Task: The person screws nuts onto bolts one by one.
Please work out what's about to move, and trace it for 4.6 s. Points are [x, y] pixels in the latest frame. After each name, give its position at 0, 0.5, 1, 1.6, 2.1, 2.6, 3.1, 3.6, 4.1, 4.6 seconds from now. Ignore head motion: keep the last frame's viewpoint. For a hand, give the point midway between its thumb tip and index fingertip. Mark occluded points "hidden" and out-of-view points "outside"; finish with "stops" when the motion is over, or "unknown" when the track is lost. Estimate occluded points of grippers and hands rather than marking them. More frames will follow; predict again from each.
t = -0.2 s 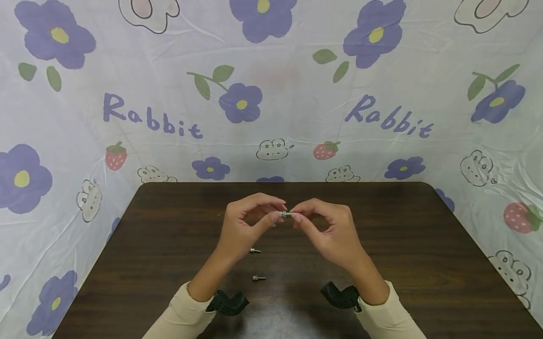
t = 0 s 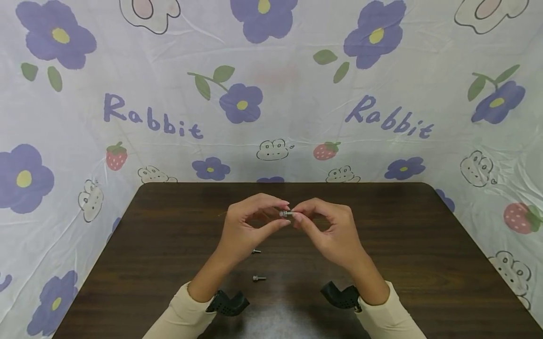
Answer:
silver bolt with nut: [286, 214] [286, 214] [287, 212] [287, 212] [287, 212] [286, 211] [285, 225] [290, 243] [295, 252] [294, 255]
left hand: [289, 210] [285, 210] [289, 209] [282, 208] [285, 207] [287, 209] [288, 221] [292, 237] [297, 245] [296, 246]
right hand: [294, 212] [295, 213] [297, 211] [297, 211] [296, 210] [296, 210] [293, 223] [295, 238] [299, 246] [300, 250]

